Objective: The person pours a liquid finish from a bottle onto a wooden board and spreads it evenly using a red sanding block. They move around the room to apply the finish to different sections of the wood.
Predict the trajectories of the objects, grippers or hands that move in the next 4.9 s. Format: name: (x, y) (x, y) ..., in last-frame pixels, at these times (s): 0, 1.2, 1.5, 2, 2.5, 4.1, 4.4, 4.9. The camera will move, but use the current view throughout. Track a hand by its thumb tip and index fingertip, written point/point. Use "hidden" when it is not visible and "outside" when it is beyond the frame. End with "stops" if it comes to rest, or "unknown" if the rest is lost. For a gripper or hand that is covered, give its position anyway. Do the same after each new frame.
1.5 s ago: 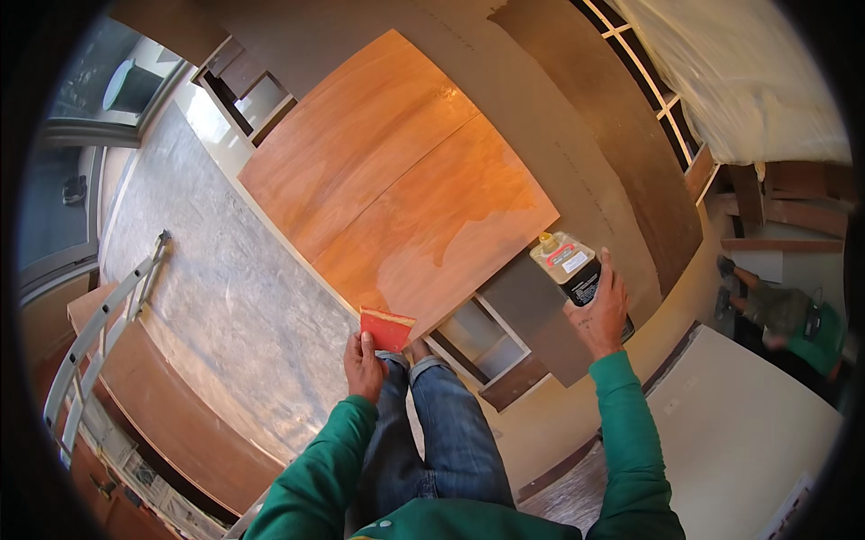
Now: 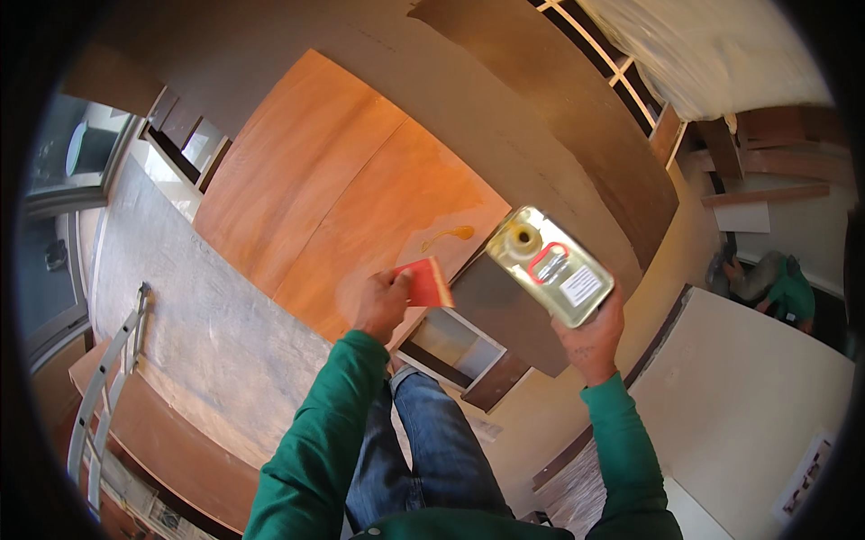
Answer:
black and yellow contact adhesive can: (551, 270) (606, 262) stops
red plastic spreader: (423, 283) (419, 265) (432, 272) (492, 248) (494, 236) (436, 128) (463, 138) (415, 136)
small red cap: hidden hidden hidden hidden (357, 394) (368, 384) (367, 385) (387, 384)
left hand: (411, 270)/(413, 287) (414, 275)/(408, 287) (429, 284)/(423, 295) (370, 367)/(369, 365) (365, 392)/(356, 378) (376, 381)/(367, 374) (374, 382)/(367, 375) (394, 381)/(386, 370)
right hand: (556, 310)/(599, 268) (588, 284)/(606, 285) (448, 312)/(457, 277) (499, 255)/(504, 244) (500, 255)/(502, 239) (461, 129)/(437, 127) (486, 134)/(463, 134) (442, 130)/(418, 133)

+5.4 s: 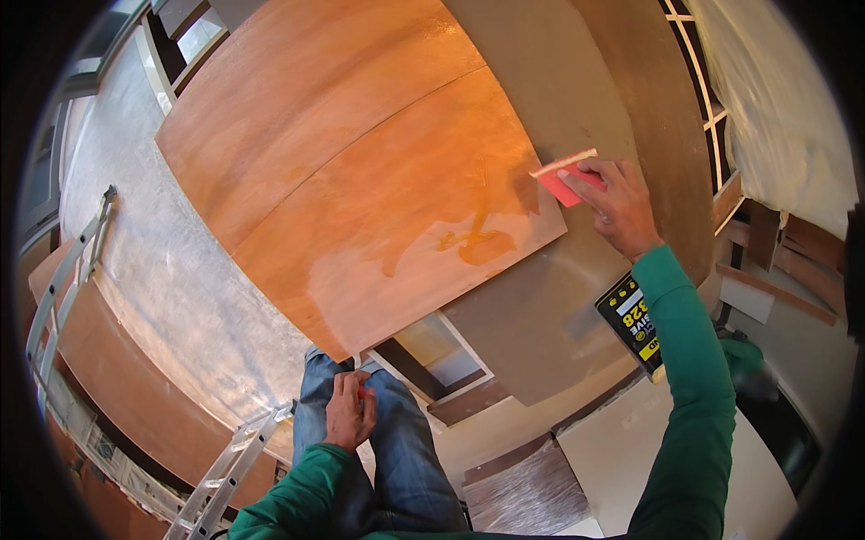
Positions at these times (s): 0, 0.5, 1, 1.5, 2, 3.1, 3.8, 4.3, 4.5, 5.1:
red plastic spreader: (568, 178) (504, 139) (561, 200) (558, 161) (535, 141) (491, 206) (575, 229) (554, 241) (513, 265) (542, 253)
small red cap: (361, 391) (358, 388) (356, 385) (353, 382) (353, 383) (357, 386) (357, 385) (357, 387) (355, 388) (342, 392)
left hand: (369, 391)/(364, 377) (366, 388)/(361, 373) (364, 387)/(359, 370) (362, 384)/(357, 367) (360, 386)/(356, 368) (364, 388)/(360, 371) (366, 388)/(362, 370) (363, 390)/(360, 372) (361, 391)/(359, 373) (349, 393)/(347, 376)
right hand: (592, 195)/(562, 180) (527, 153)/(504, 150) (587, 210)/(562, 199) (587, 179)/(560, 159) (569, 158)/(537, 142) (510, 226)/(496, 217) (592, 246)/(575, 232) (566, 270)/(559, 241) (520, 291)/(517, 264) (563, 278)/(546, 254)

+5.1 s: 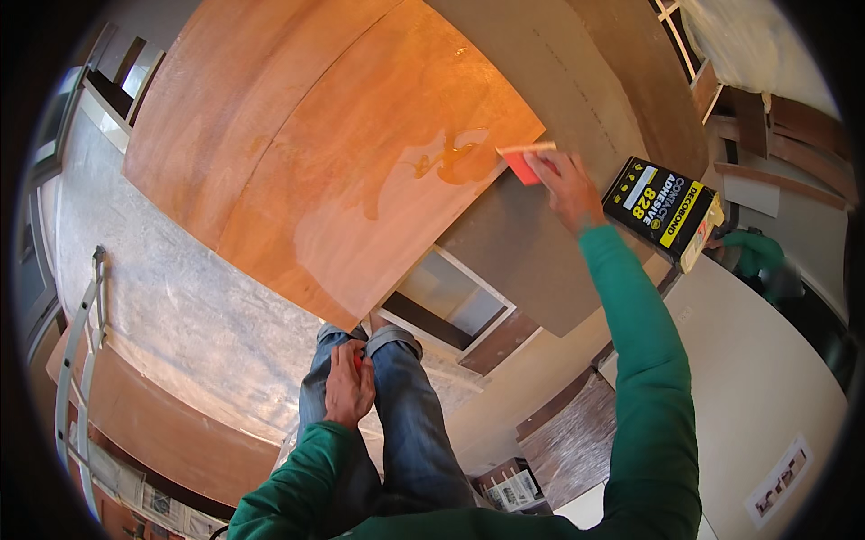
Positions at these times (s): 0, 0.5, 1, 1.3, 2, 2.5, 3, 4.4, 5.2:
red plastic spreader: (526, 161) (502, 117) (492, 180) (474, 210) (483, 168) (464, 208) (492, 173) (467, 180) (440, 243)
small red cap: (358, 362) (356, 363) (364, 373) (375, 372) (388, 384) (401, 389) stops
left hand: (366, 361)/(360, 344) (363, 363)/(358, 346) (373, 371)/(367, 351) (383, 376)/(379, 358) (395, 387)/(389, 373) (407, 392)/(400, 379) stops
right hand: (556, 182)/(530, 159) (531, 138)/(504, 115) (523, 202)/(505, 175) (501, 228)/(477, 208) (513, 186)/(495, 163) (491, 225)/(468, 207) (521, 199)/(497, 180) (502, 186)/(484, 170) (468, 254)/(440, 246)

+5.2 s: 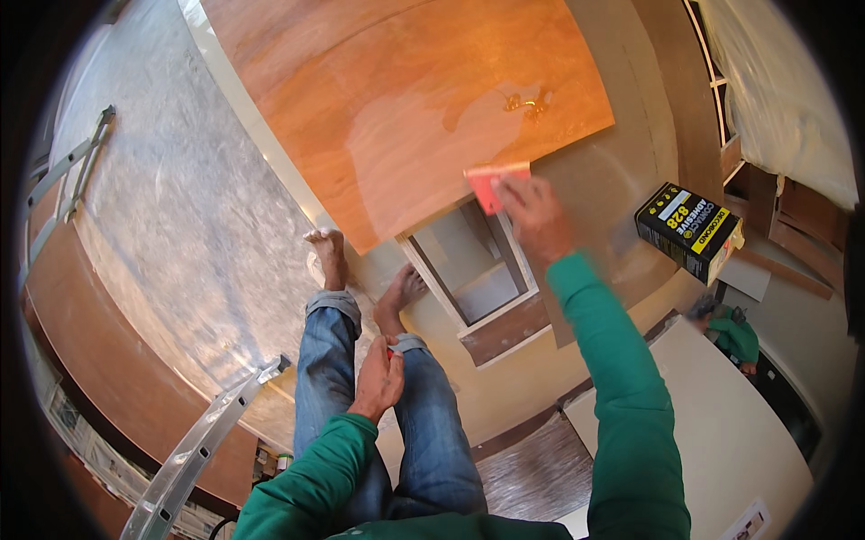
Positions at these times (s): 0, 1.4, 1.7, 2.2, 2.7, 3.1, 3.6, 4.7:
red plastic spreader: (495, 185) (393, 98) (367, 124) (569, 70) (495, 89) (436, 138) (550, 134) (512, 149)
left hand: (396, 356)/(393, 344) (387, 343)/(384, 334) (389, 342)/(387, 332) (399, 338)/(395, 330) (398, 339)/(395, 330) (393, 340)/(390, 331) stops
right hand: (518, 206)/(496, 186) (400, 123)/(398, 118) (383, 137)/(376, 123) (592, 75)/(575, 62) (492, 103)/(492, 102) (455, 157)/(444, 140) (548, 150)/(550, 142) (523, 176)/(520, 158)

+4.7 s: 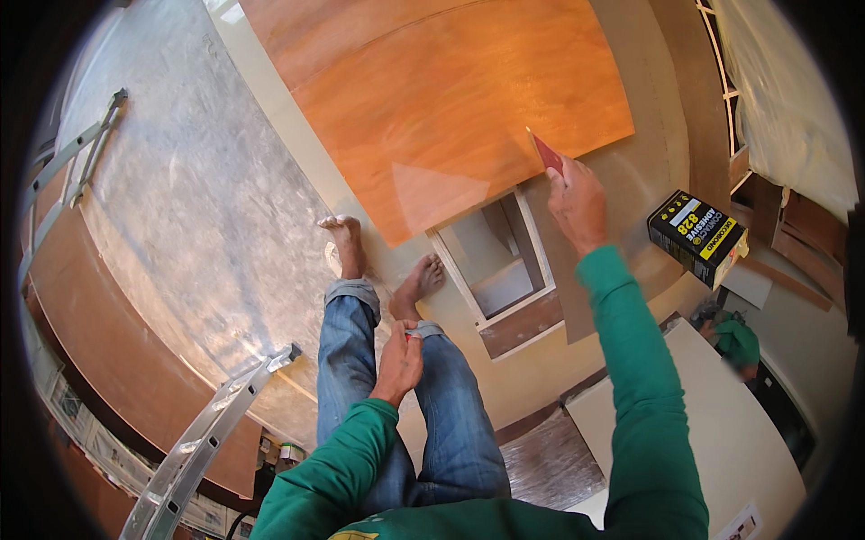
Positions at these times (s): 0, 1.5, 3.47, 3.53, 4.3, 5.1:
black and yellow contact adhesive can: (697, 238) (697, 238) (697, 238) (697, 238) (704, 238) (539, 292)
red plastic spreader: (546, 153) (319, 127) (596, 237) (595, 233) (379, 220) (284, 267)
left hand: (415, 334)/(412, 326) (394, 311)/(396, 298) (580, 257)/(570, 257) (580, 254)/(572, 256) (362, 243)/(358, 242) (272, 275)/(270, 263)
right hand: (555, 179)/(553, 161) (346, 139)/(342, 119) (603, 252)/(588, 240) (607, 253)/(592, 239) (704, 251)/(715, 259) (544, 339)/(600, 288)

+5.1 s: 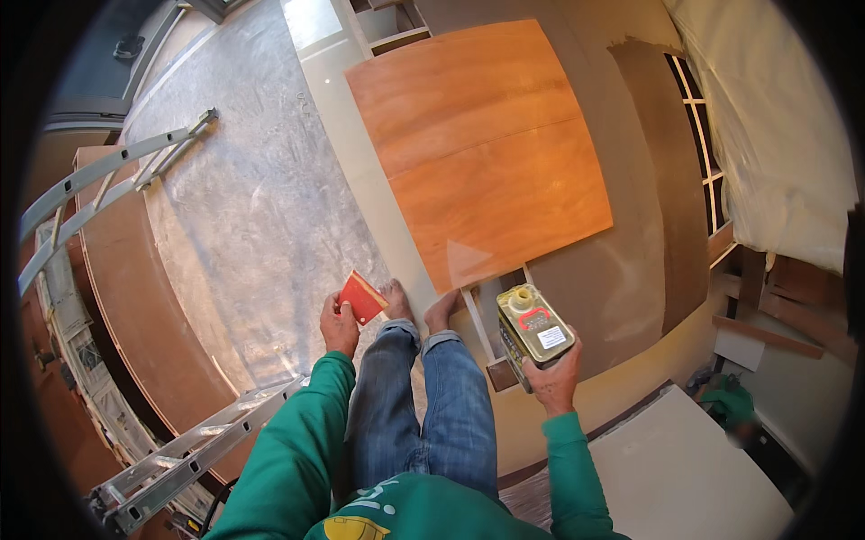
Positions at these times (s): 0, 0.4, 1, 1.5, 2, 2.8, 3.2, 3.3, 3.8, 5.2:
black and yellow contact adhesive can: (532, 331) (505, 324) (498, 319) (497, 318) (499, 316) (500, 313) (504, 312) (506, 312) (547, 307) (672, 307)
red plastic spreader: (361, 297) (362, 302) (371, 299) (388, 291) (399, 293) (410, 287) (433, 274) (438, 269) (458, 289) (491, 259)
left hand: (351, 301)/(350, 292) (349, 307)/(347, 309) (357, 299)/(360, 309) (374, 290)/(382, 297) (386, 293)/(393, 303) (395, 282)/(403, 296) (415, 272)/(420, 285) (422, 268)/(426, 281) (447, 271)/(449, 284) (487, 268)/(484, 277)
right hand: (533, 359)/(571, 330) (506, 353)/(542, 318) (502, 351)/(535, 313) (500, 351)/(537, 312) (500, 348)/(537, 308) (505, 345)/(537, 300) (511, 349)/(543, 302) (513, 349)/(545, 302) (546, 344)/(591, 312) (657, 315)/(669, 325)

